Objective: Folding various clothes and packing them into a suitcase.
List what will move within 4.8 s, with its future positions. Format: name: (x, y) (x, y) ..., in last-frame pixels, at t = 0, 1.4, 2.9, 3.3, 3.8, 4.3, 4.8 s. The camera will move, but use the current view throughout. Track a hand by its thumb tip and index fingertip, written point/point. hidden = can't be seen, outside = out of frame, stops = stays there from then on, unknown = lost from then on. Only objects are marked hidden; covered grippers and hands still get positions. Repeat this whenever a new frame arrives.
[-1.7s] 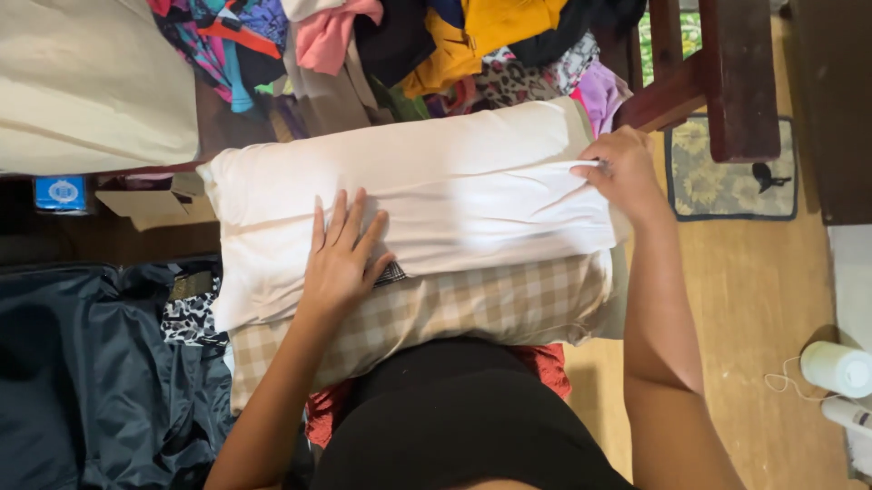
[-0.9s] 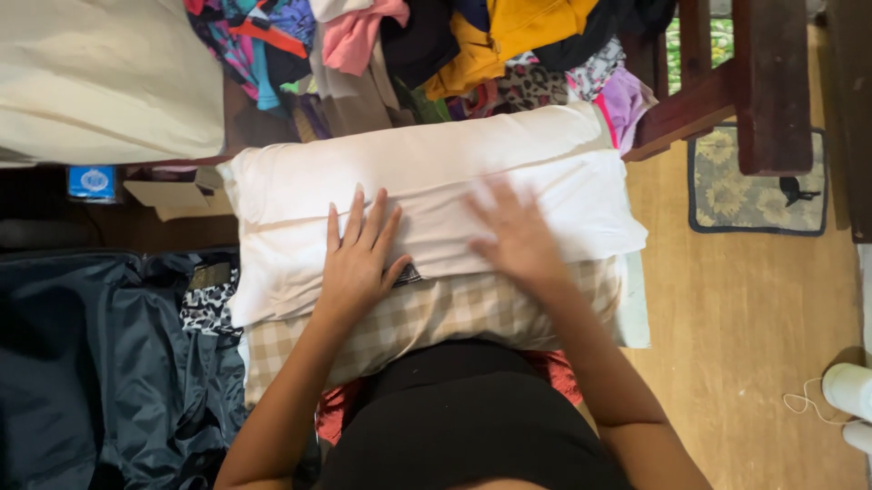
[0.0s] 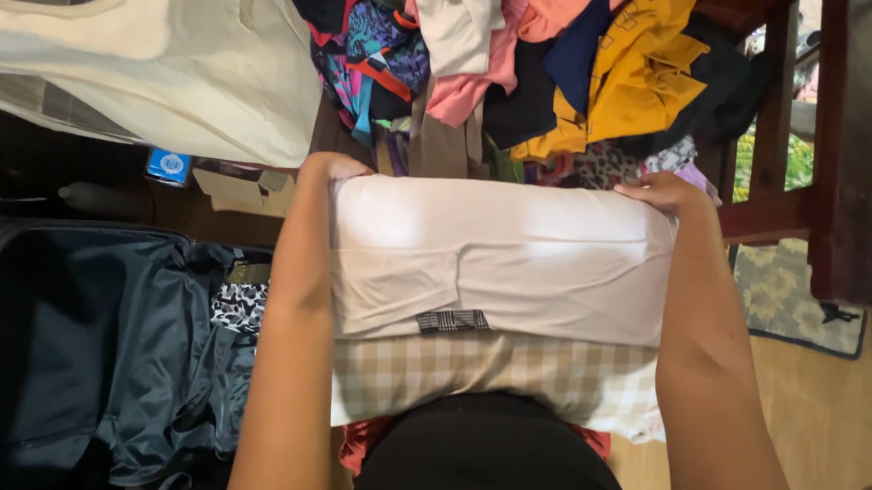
white T-shirt with plaid pocket: (497, 259) (492, 271) (499, 216) (493, 270) (499, 289) (501, 292) (493, 289)
left hand: (375, 174)/(375, 182) (364, 330)/(356, 268) (344, 82)/(337, 60) (316, 323)/(325, 298) (335, 351)/(336, 340) (326, 334)/(328, 325) (328, 278)/(330, 269)
right hand: (616, 192)/(637, 199) (672, 292)/(687, 271) (713, 158)/(718, 136) (696, 304)/(698, 281) (686, 331)/(689, 306) (651, 326)/(652, 301) (395, 298)/(384, 242)

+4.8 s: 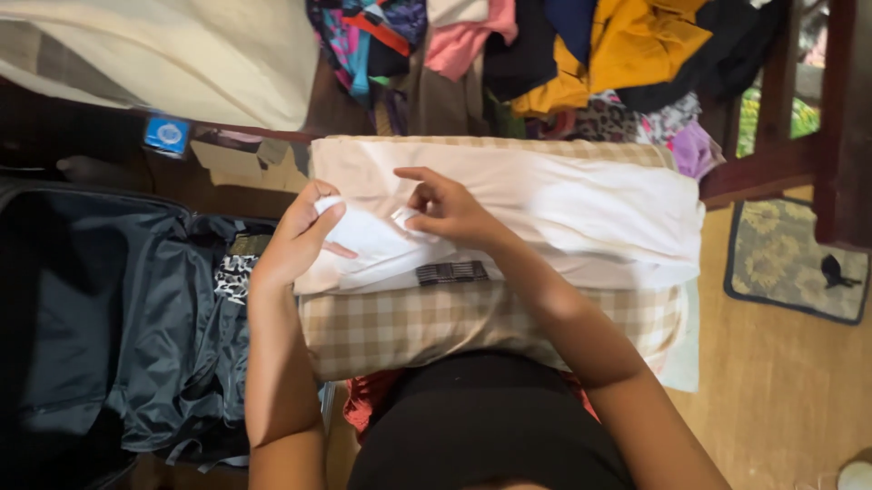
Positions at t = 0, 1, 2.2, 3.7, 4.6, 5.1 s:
white T-shirt with plaid pocket: (504, 218) (502, 207) (493, 216) (497, 210) (444, 212) (438, 215)
left hand: (342, 208)/(343, 200) (319, 131)/(297, 138) (522, 216)/(509, 160) (492, 174)/(515, 143) (485, 207)/(486, 170) (480, 232)/(454, 155)
right hand: (408, 228)/(395, 173) (412, 201)/(411, 165) (663, 179)/(677, 163) (618, 199)/(649, 184) (515, 230)/(512, 201) (495, 266)/(517, 183)

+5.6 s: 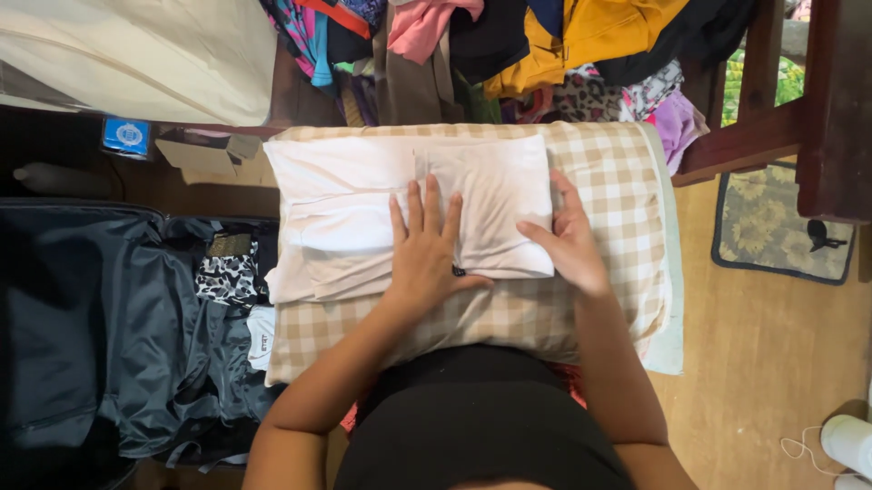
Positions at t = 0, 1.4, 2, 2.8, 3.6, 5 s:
white T-shirt with plaid pocket: (411, 215) (423, 214) (427, 210) (426, 216) (401, 223) (194, 346)
beige checkered pillow: (470, 248) (470, 248) (470, 248) (470, 248) (470, 248) (434, 243)
left hand: (489, 288)/(453, 192) (370, 221)/(380, 193) (410, 286)/(411, 195) (334, 298)/(367, 165) (317, 300)/(354, 238) (186, 363)/(189, 355)
right hand: (525, 223)/(556, 167) (388, 277)/(369, 233) (395, 302)/(396, 201) (472, 249)/(513, 194) (397, 297)/(364, 268) (316, 314)/(293, 291)

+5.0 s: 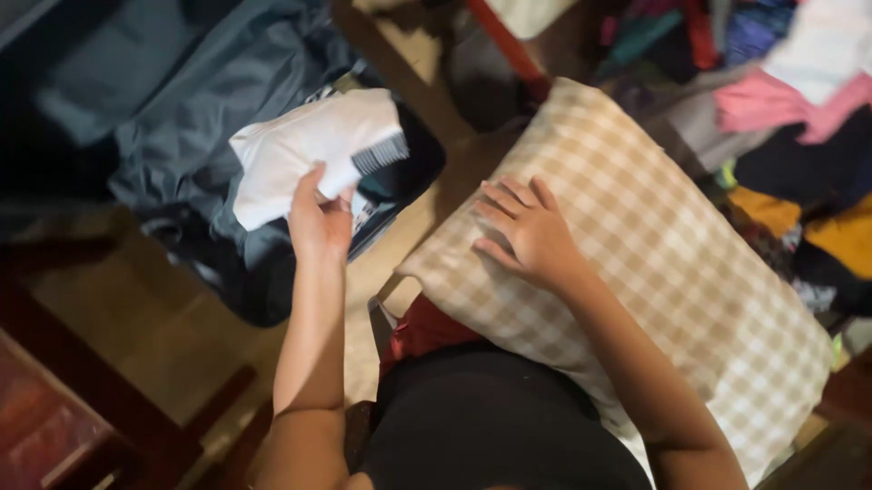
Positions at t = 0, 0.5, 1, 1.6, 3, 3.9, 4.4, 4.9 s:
white T-shirt with plaid pocket: (316, 152) (276, 205) (283, 196) (308, 195) (379, 193) stops
white tank top with black trim: (822, 49) (822, 49) (822, 49) (822, 49) (822, 49) (822, 49) (828, 50) outside
beige checkered pillow: (620, 279) (578, 248) (571, 250) (570, 249) (656, 310) (708, 317) stops
left hand: (316, 169)/(318, 161) (274, 209)/(279, 205) (301, 206)/(299, 201) (320, 209)/(308, 206) (664, 112)/(679, 91) (774, 188)/(777, 185) (765, 154)/(767, 157) (764, 136)/(765, 146)
right hand: (479, 243)/(477, 206) (432, 226)/(443, 207) (433, 226)/(444, 206) (434, 225)/(443, 204) (759, 233)/(758, 249) (803, 208)/(809, 207) outside outside

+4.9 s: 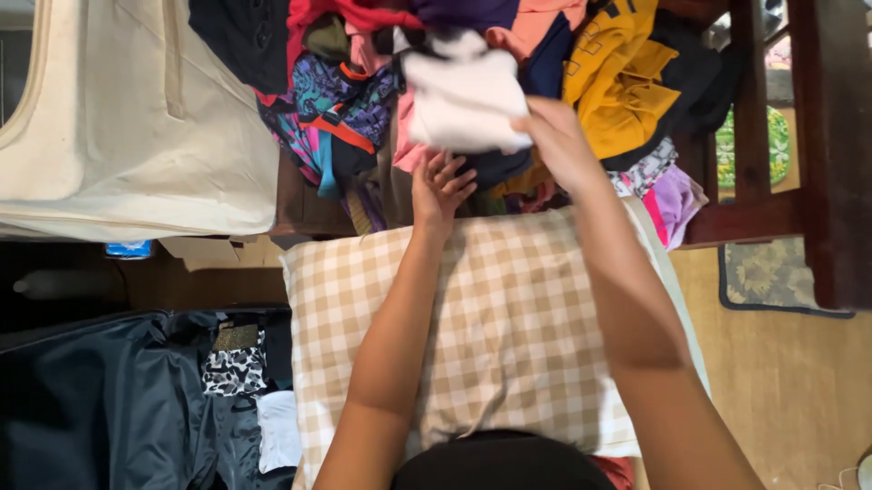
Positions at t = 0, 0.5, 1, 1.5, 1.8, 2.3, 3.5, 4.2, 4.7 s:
white tank top with black trim: (463, 98) (510, 284) (444, 301) (494, 274) (502, 280) (502, 306) (484, 306) (478, 291) (497, 314)
left hand: (423, 159)/(442, 151) (497, 200)/(516, 198) (316, 286)/(360, 251) (314, 318)/(292, 290) (410, 364)/(391, 333) (343, 414)/(347, 397) (327, 348)/(284, 318) (323, 276)/(311, 262) (459, 267)/(453, 255)
right hand: (517, 119)/(503, 116) (529, 406)/(540, 390) (537, 277)/(547, 249) (665, 314)/(678, 309) (655, 301)/(685, 277) (663, 321)/(670, 307) (645, 297)/(680, 262) (605, 212)/(608, 203) (678, 265)/(672, 251)

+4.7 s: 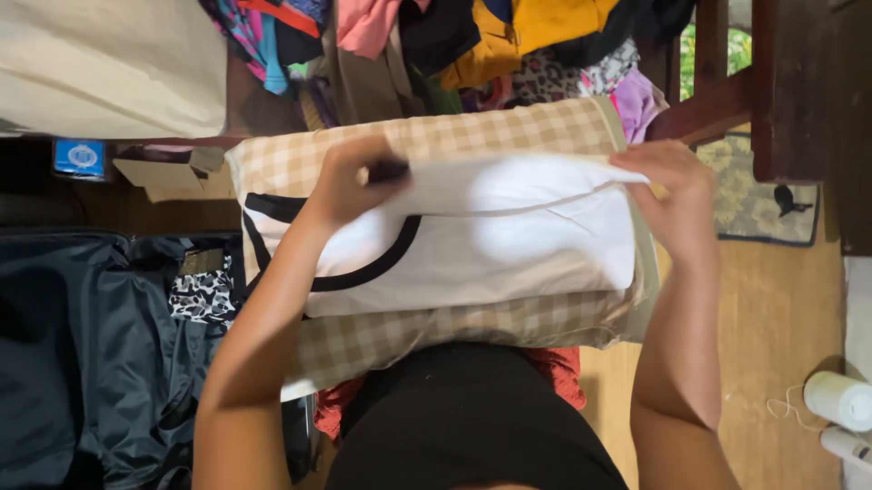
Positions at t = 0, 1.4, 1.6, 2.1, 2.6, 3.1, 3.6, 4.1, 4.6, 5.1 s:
white tank top with black trim: (450, 238) (440, 261) (436, 262) (434, 260) (433, 260) (445, 251) (439, 249) (453, 252) (500, 251) (443, 258)
left hand: (404, 183)/(398, 171) (284, 243)/(255, 205) (271, 235)/(214, 179) (247, 262)/(252, 254) (279, 268)/(236, 253) (278, 258)/(261, 247) (288, 266)/(225, 261) (479, 285)/(474, 232) (536, 313)/(525, 235) (479, 250)/(463, 200)
right hand: (622, 175)/(615, 158) (473, 252)/(506, 188) (471, 251)/(503, 189) (474, 245)/(502, 186) (479, 245)/(507, 190) (410, 289)/(411, 225) (536, 220)/(556, 191) (604, 243)/(617, 229) (672, 234)/(690, 210) (470, 281)/(480, 235)

